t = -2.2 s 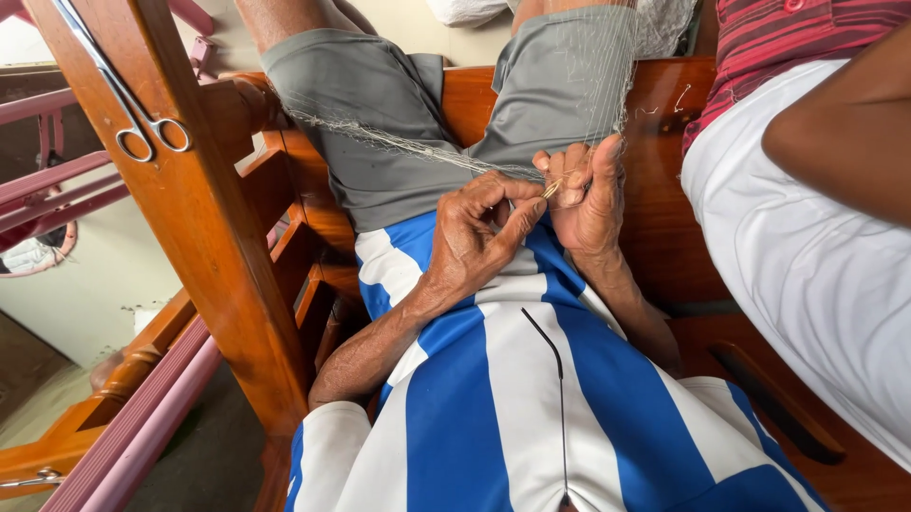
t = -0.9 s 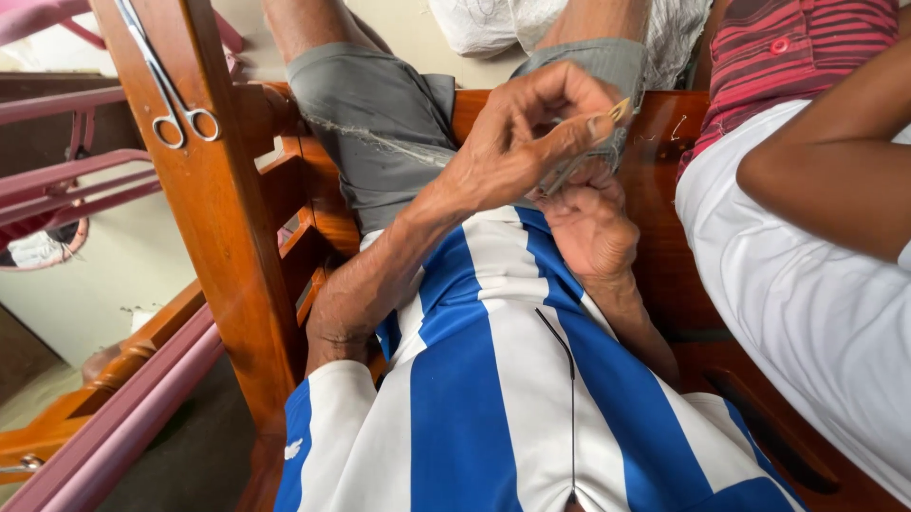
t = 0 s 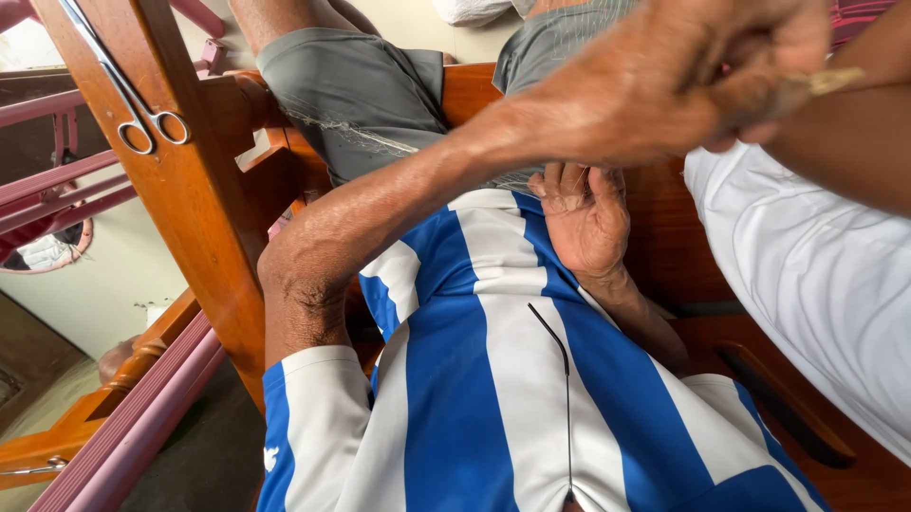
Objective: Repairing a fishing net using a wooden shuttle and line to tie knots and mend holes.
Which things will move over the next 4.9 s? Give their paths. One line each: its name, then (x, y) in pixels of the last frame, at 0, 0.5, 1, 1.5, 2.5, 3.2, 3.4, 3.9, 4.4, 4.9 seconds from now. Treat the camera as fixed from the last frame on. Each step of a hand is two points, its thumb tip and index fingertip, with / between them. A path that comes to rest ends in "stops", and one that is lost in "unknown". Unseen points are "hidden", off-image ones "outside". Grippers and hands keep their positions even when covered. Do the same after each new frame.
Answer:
wooden netting shuttle: (818, 84) (732, 132) (694, 76) (502, 88) (493, 155) (482, 143) (485, 150) (490, 151) (487, 144) (500, 136)
fine translucent fishing net: (520, 178) (577, 39) (363, 137) (567, 134) (561, 132) (554, 127) (555, 128) (560, 127) (563, 128) (559, 121)
left hand: (766, 64)/(780, 97) (717, 128)/(699, 144) (629, 84)/(653, 103) (498, 21)/(515, 61) (528, 160)/(524, 180) (515, 155)/(514, 171) (519, 170)/(520, 180) (532, 189)/(529, 193) (529, 177)/(527, 173) (489, 147)/(521, 146)
right hand: (595, 165)/(585, 191) (565, 177)/(575, 203) (550, 187)/(564, 202) (554, 173)/(548, 183) (555, 171)/(546, 181) (547, 173)/(543, 182) (553, 173)/(546, 179) (544, 182)/(540, 187) (539, 168)/(532, 179) (546, 162)/(546, 179)

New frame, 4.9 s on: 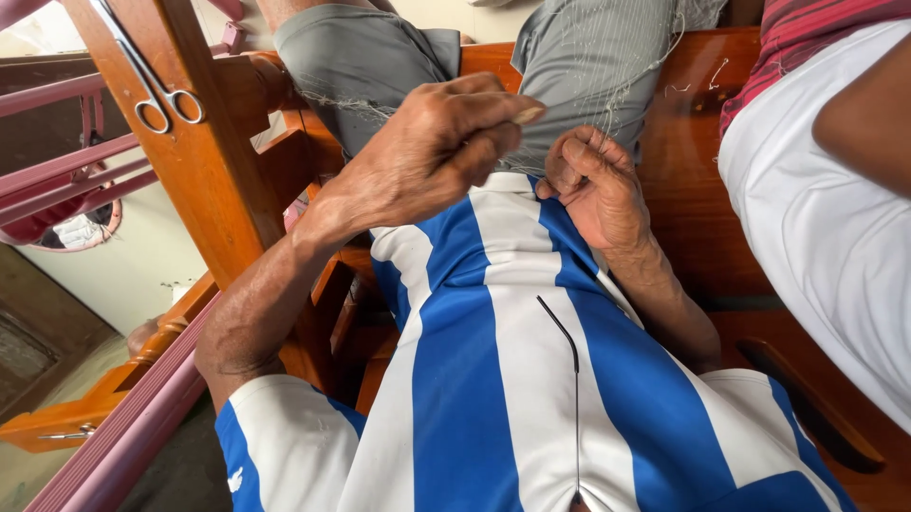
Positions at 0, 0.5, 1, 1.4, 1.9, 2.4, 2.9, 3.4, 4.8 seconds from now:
wooden netting shuttle: (521, 117) (729, 141) (613, 120) (468, 110) (481, 109) (490, 118) (495, 122) (560, 184) (462, 182)
fine translucent fishing net: (584, 102) (596, 59) (611, 74) (579, 111) (566, 109) (569, 109) (574, 109) (577, 104) (560, 120)
left hand: (510, 128)/(544, 127) (690, 142)/(691, 168) (579, 138)/(627, 104) (518, 128)/(528, 138) (512, 129)/(519, 136) (491, 129)/(530, 139) (498, 136)/(532, 144) (529, 165)/(549, 150) (493, 198)/(504, 193)
right hand: (569, 146)/(568, 163) (542, 183)/(563, 184) (570, 152)/(574, 145) (569, 155)/(562, 156) (573, 155)/(565, 157) (575, 150)/(571, 158) (573, 152)/(569, 158) (570, 149)/(563, 153) (559, 156)/(551, 154)

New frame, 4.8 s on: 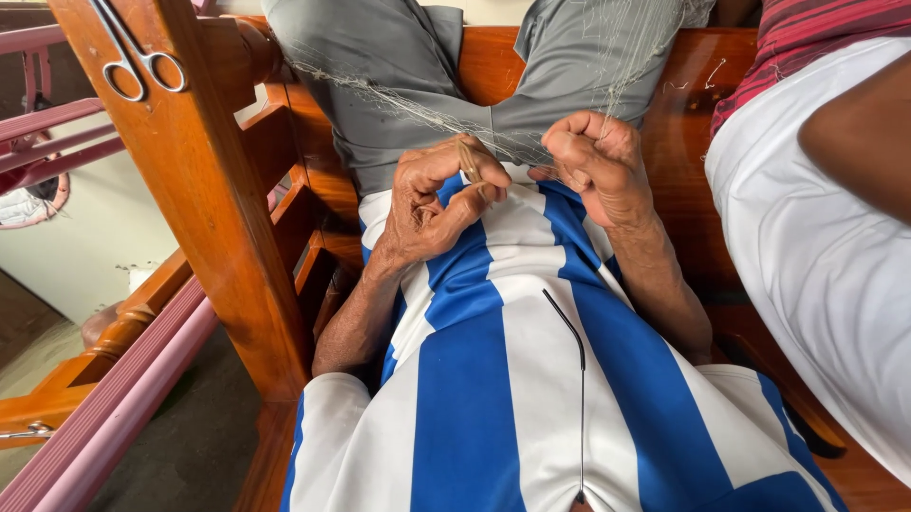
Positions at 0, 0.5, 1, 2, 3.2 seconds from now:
wooden netting shuttle: (468, 162) (483, 132) (531, 177) (498, 149) (487, 147)
fine translucent fishing net: (569, 102) (556, 119) (558, 129) stops
left hand: (501, 181)/(512, 176) (496, 152)/(509, 141) (549, 188)/(555, 189) (539, 178)/(540, 183) (546, 169)/(548, 161)
right hand: (562, 141)/(553, 139) (586, 113)/(572, 125) (585, 117)/(569, 133) (589, 115)/(568, 128) (564, 132)/(566, 152)

